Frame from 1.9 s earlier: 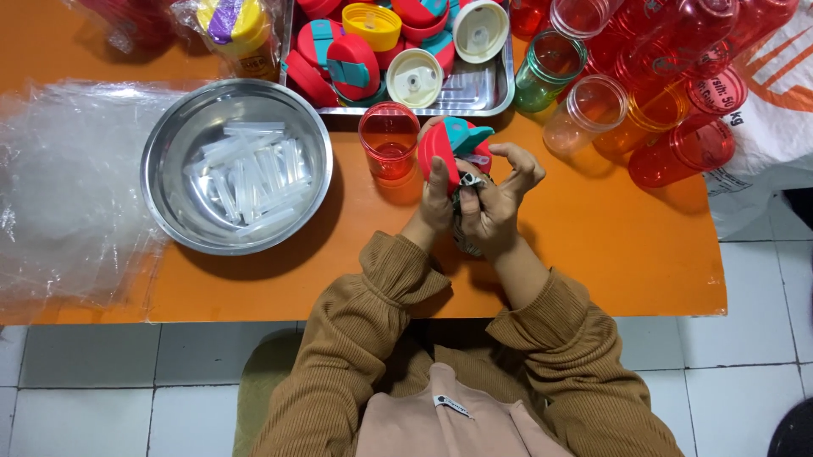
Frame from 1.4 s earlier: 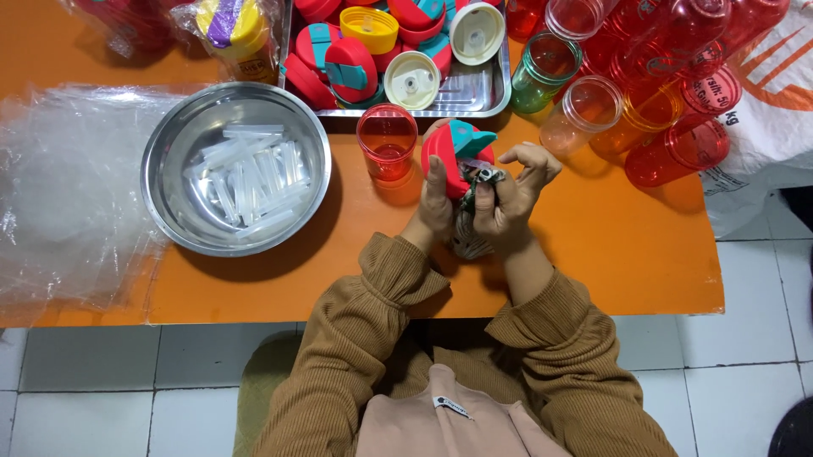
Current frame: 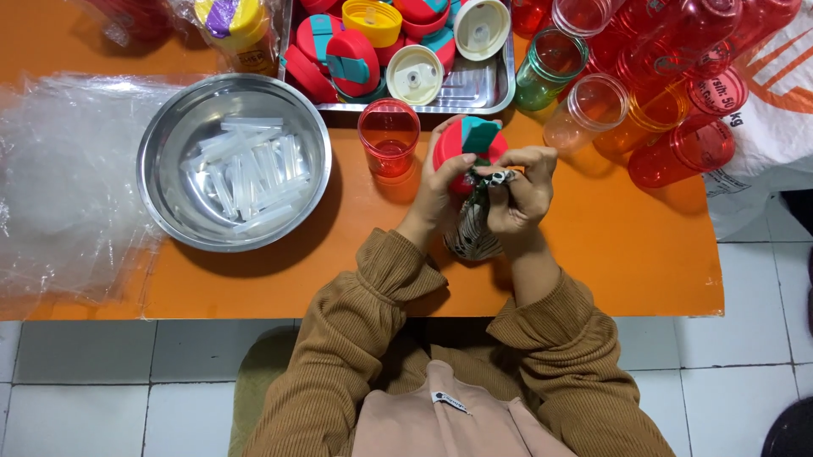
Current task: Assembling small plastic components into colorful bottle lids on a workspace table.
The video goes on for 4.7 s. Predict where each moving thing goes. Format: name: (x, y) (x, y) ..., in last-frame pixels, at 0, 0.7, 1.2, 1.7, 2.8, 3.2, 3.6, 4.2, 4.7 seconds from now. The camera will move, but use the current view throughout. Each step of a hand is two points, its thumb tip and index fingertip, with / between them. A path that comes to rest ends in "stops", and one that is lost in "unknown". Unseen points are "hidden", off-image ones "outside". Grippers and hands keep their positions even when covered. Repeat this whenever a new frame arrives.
green and white patterned cloth: (478, 216) (496, 200) (487, 208) (486, 197) stops
left hand: (475, 151)/(458, 113) (472, 154)/(452, 117) (484, 164)/(459, 118) (476, 160)/(449, 115) (477, 162)/(451, 119) (479, 166)/(447, 118) (479, 166)/(442, 118) (480, 172)/(449, 124) (485, 172)/(454, 125)
right hand: (493, 187)/(478, 168) (558, 170)/(532, 158) (509, 147)/(495, 144) (509, 159)/(500, 139) (506, 150)/(482, 151) (500, 145)/(486, 148) (496, 146)/(486, 150) (488, 151)/(491, 155) (487, 151)/(489, 154)

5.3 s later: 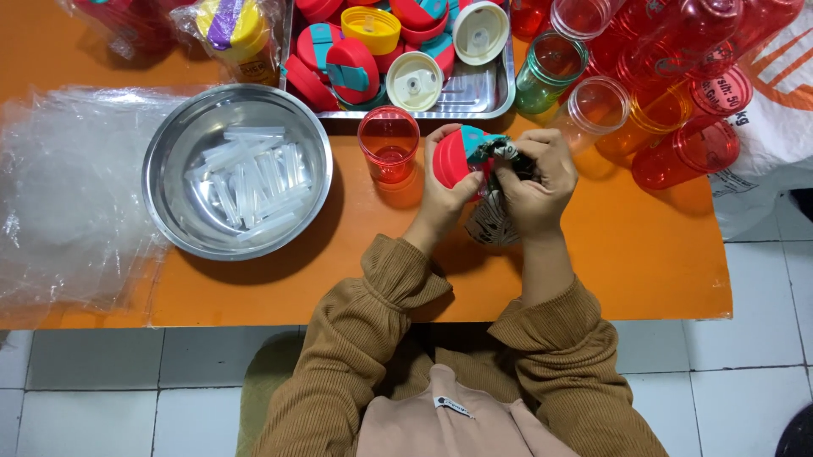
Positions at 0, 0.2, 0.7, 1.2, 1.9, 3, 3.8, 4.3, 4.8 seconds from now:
red lid with teal flip cap: (461, 159) (459, 160) (461, 161) (457, 162) (467, 163) (457, 145) (473, 156) (458, 155) (461, 141)
green and white patterned cloth: (493, 196) (490, 197) (489, 193) (487, 174) (491, 206) (466, 205) (480, 203) (505, 177) (473, 165)
left hand: (486, 177)/(453, 126) (483, 180)/(451, 129) (483, 174)/(454, 130) (470, 171)/(445, 131) (477, 175)/(451, 127) (464, 160)/(446, 113) (469, 157)/(475, 148) (413, 142)/(465, 134) (452, 169)/(443, 115)
right hand: (498, 144)/(506, 148) (494, 145)/(501, 152) (493, 145)/(498, 151) (506, 140)/(499, 142) (478, 193)/(504, 131) (460, 180)/(468, 169) (470, 189)/(470, 168) (525, 172)/(551, 167) (474, 197)/(456, 182)

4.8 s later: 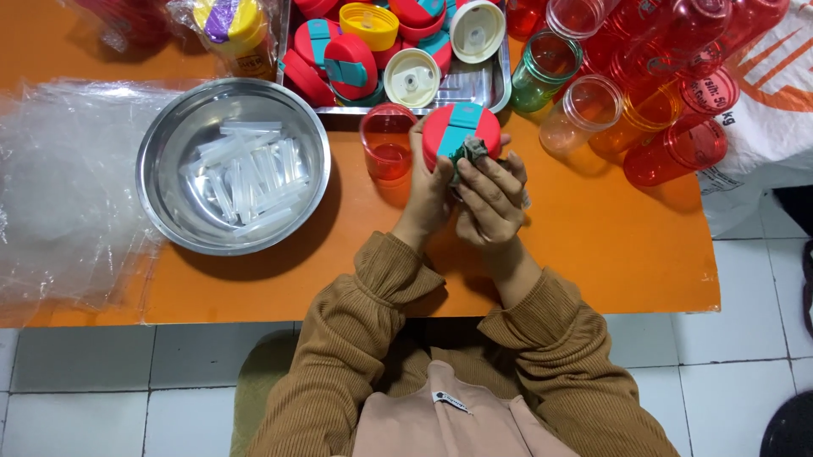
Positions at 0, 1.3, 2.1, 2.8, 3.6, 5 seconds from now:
green and white patterned cloth: (473, 160) (466, 161) (502, 147) (486, 152) (490, 144) (485, 144)
left hand: (453, 164)/(443, 111) (407, 153)/(489, 134) (420, 153)/(463, 123) (430, 143)/(447, 111) (439, 143)/(451, 111) (463, 167)/(459, 111)
right hand: (474, 192)/(456, 176) (467, 185)/(448, 179) (496, 167)/(493, 146) (485, 172)/(482, 150) (488, 176)/(485, 145) (471, 181)/(467, 165)

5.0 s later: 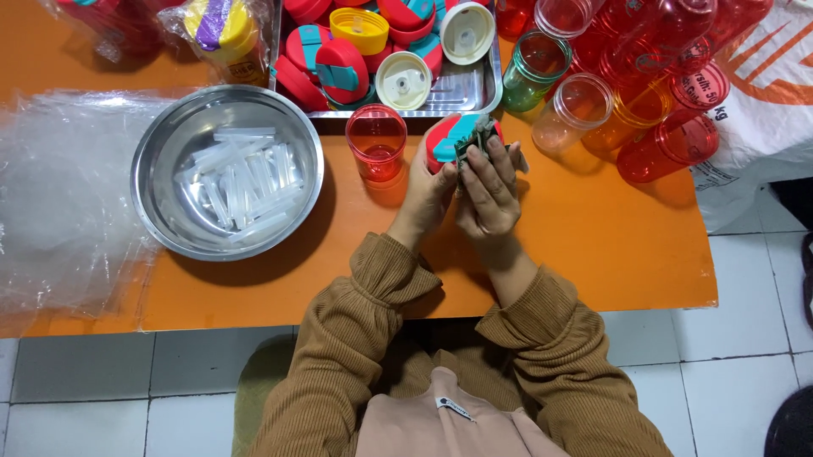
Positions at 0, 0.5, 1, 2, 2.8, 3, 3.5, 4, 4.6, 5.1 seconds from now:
red lid with teal flip cap: (461, 142) (457, 151) (466, 155) (460, 145) (453, 149) (450, 151) (445, 152) (451, 160) stops
green and white patterned cloth: (476, 145) (488, 152) (494, 139) (499, 156) (468, 176) (465, 183) (460, 180) (462, 192) stops
left hand: (454, 168)/(450, 113) (419, 149)/(443, 111) (464, 167)/(461, 119) (415, 145)/(457, 138) (410, 139)/(453, 136) (401, 136)/(448, 126) (398, 140)/(447, 123) (410, 138)/(446, 132) (403, 146)/(447, 134) (402, 145)/(439, 134)
right hand: (463, 182)/(459, 166) (493, 163)/(489, 148) (472, 159)/(495, 146) (526, 117)/(526, 114) (463, 143)/(455, 130) (459, 147)/(451, 136) (457, 165)/(446, 132) (452, 179)/(447, 140) (464, 161)/(455, 138) (469, 163)/(458, 143)

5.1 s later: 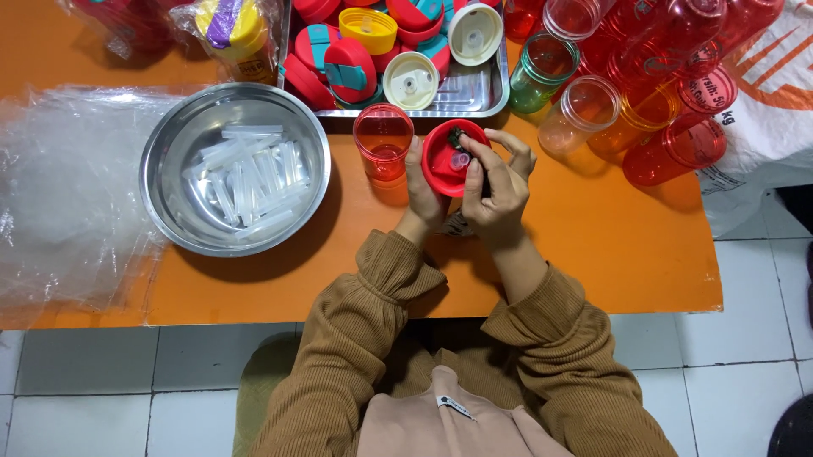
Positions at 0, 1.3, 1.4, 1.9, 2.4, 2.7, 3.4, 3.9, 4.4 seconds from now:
red lid with teal flip cap: (456, 157) (457, 160) (455, 156) (448, 154) (453, 153) (444, 151) (444, 144) (456, 145) (455, 146)
green and white patterned cloth: (466, 188) (466, 204) (466, 204) (462, 206) (449, 211) (454, 212) (445, 214) (452, 207) (448, 220)
left hand: (407, 143)/(445, 132) (416, 137)/(455, 128) (407, 141)/(448, 129) (400, 141)/(444, 130) (418, 141)/(454, 129) (398, 141)/(443, 121) (405, 138)/(447, 122) (410, 135)/(460, 121) (420, 138)/(435, 103)
right hand: (475, 161)/(464, 142) (475, 159)/(458, 145) (472, 160)/(460, 144) (473, 167)/(464, 151) (453, 189)/(442, 175) (457, 180)/(457, 176) (441, 186)/(442, 168) (462, 184)/(452, 168) (458, 170)/(446, 149)

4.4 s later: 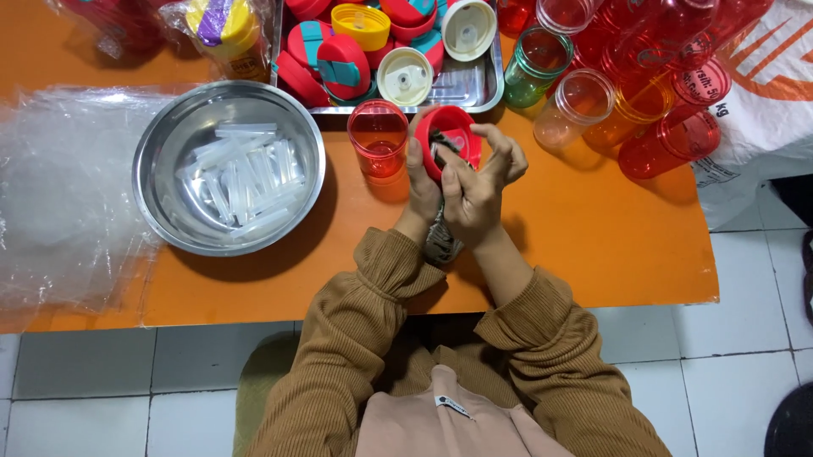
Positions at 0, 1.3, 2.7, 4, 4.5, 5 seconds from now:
green and white patterned cloth: (442, 216) (448, 209) (477, 196) (458, 194) (475, 186) (469, 161)
left hand: (413, 135)/(428, 99) (424, 137)/(433, 98) (395, 139)/(428, 116) (402, 134)/(437, 106) (398, 131)/(435, 112) (407, 131)/(444, 115)
right hand: (451, 165)/(439, 145) (443, 168)/(456, 156) (449, 177)/(462, 171) (443, 205)/(453, 183) (465, 186)/(467, 148) (459, 182)/(464, 149)

